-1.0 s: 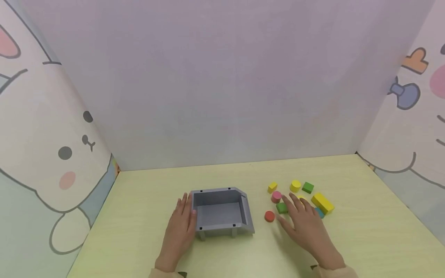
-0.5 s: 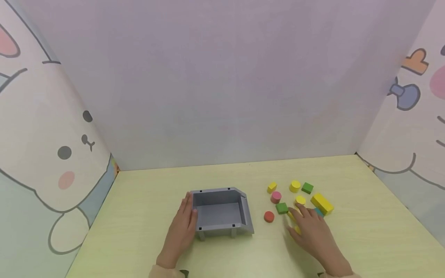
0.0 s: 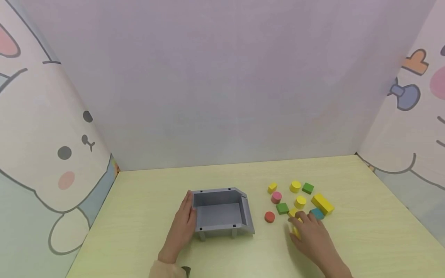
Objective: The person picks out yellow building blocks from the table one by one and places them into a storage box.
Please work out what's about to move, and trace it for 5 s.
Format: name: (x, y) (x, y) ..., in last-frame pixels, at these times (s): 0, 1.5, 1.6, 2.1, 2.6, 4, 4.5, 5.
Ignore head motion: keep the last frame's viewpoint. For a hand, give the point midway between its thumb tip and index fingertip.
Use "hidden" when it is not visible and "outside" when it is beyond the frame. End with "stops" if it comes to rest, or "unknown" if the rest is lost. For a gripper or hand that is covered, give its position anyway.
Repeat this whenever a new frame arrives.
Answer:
yellow cylinder block: (296, 232) (290, 226) (288, 224) (277, 218) (262, 212) (235, 209) (233, 212) (232, 214)
right hand: (293, 227) (289, 224) (288, 223) (278, 216) (264, 209) (239, 208) (236, 211) (236, 213)

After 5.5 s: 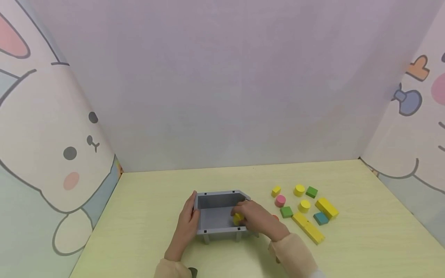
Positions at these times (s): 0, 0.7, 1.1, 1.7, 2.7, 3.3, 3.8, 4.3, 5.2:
right hand: (241, 219) (241, 220) (241, 219) (244, 215) (269, 210) (287, 214) (300, 219) (303, 221) (304, 220)

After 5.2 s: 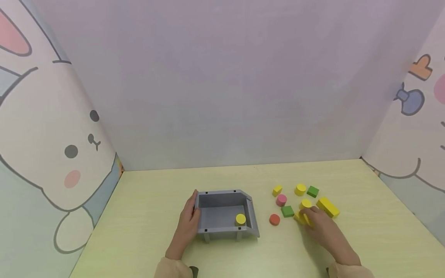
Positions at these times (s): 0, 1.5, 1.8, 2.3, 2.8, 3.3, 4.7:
long flat yellow block: (305, 221) (278, 209) (270, 207) (257, 205) (245, 205) (235, 205) (228, 210)
right hand: (305, 219) (278, 207) (270, 206) (258, 205) (246, 206) (237, 207) (231, 210)

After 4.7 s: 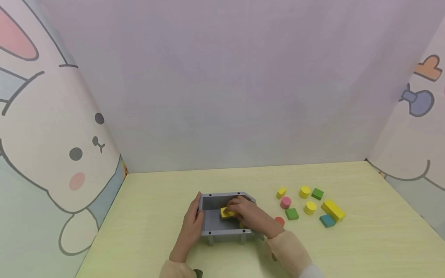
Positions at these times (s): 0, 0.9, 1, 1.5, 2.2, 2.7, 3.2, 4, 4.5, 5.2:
right hand: (235, 212) (234, 214) (234, 214) (234, 215) (235, 213) (239, 211) (248, 209) (267, 206) (280, 205) (296, 206)

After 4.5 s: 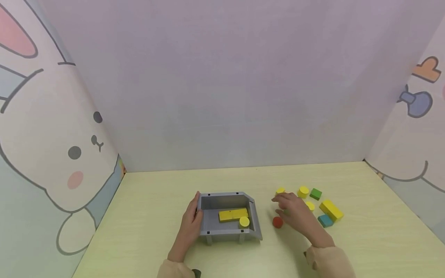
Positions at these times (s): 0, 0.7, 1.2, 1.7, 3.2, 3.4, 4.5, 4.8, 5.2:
yellow cylinder block: (310, 206) (310, 206) (310, 206) (306, 208) (300, 206) (298, 207) (283, 208) (277, 208) (268, 209)
right hand: (278, 205) (295, 206) (301, 206) (304, 206) (301, 205) (300, 205) (286, 207) (281, 207) (273, 209)

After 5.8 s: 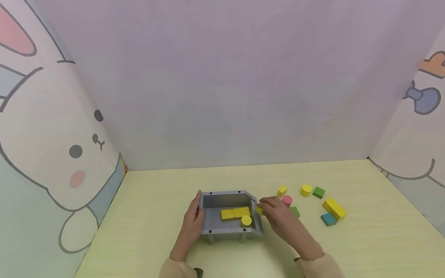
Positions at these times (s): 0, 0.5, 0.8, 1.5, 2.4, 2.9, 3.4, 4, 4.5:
yellow cylinder block: (260, 210) (251, 212) (246, 214) (236, 218) stops
right hand: (264, 209) (257, 211) (252, 211) (242, 216) (239, 215) (239, 217) (238, 220) (238, 219) (244, 215)

